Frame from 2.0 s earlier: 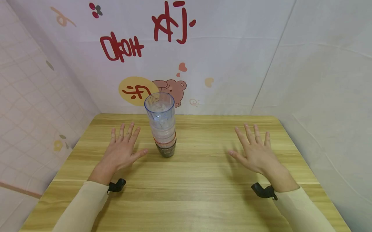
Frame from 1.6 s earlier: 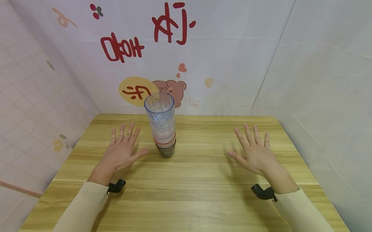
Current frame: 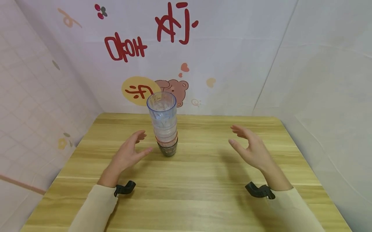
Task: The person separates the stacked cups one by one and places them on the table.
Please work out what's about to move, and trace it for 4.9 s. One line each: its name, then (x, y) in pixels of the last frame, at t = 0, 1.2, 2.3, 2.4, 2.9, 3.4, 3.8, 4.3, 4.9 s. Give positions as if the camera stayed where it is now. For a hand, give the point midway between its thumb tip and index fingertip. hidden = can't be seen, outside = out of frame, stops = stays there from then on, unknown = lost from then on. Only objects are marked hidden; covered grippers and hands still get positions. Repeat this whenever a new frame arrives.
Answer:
left hand: (148, 140) (155, 122) (159, 116) (160, 115) (161, 115) stops
right hand: (232, 134) (206, 122) (184, 111) (183, 109) (174, 105) (169, 104) (166, 103) stops

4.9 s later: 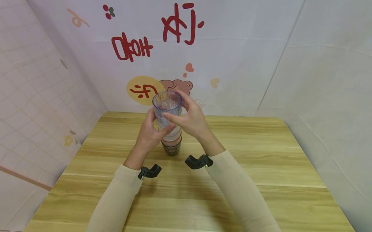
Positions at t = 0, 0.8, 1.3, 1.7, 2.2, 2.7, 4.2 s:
blue-tinted transparent cup: (168, 108) (171, 96) (178, 92) (193, 93) (204, 99) (209, 107) (220, 127)
right hand: (169, 101) (174, 90) (182, 85) (196, 86) (208, 92) (212, 102) (224, 123)

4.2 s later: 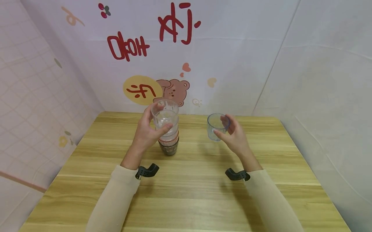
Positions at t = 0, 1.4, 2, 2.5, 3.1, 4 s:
blue-tinted transparent cup: (217, 127) (220, 134) stops
right hand: (221, 123) (224, 132) (227, 134) (230, 133) (233, 127) (220, 118)

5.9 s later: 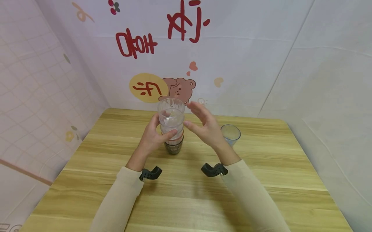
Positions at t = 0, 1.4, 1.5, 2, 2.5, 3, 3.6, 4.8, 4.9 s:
clear colorless cup: (171, 114) (171, 113) (171, 113) (172, 111) (173, 104) (185, 100) (197, 101) (203, 115) (203, 116)
right hand: (188, 113) (173, 109) (172, 109) (173, 105) (176, 98) (187, 94) (201, 94) (206, 109) (206, 110)

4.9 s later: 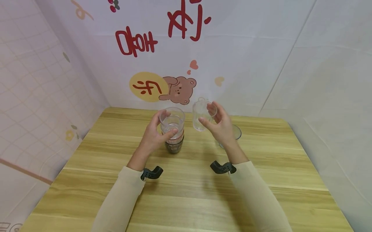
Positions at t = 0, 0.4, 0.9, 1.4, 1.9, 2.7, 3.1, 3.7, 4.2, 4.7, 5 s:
clear colorless cup: (203, 115) (203, 120) (203, 123) (202, 126) (201, 129) (200, 133) stops
right hand: (207, 110) (206, 114) (205, 118) (203, 122) (203, 125) (202, 129) (203, 130) (204, 129) (205, 127) (206, 122) (208, 120)

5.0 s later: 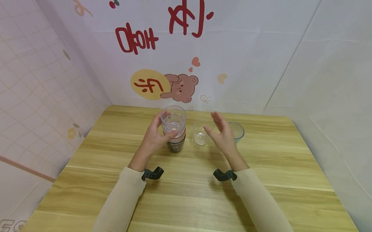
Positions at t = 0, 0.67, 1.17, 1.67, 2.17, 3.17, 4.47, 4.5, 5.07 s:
right hand: (210, 119) (209, 117) (203, 115) (196, 116) (191, 117) (183, 119) (175, 117) stops

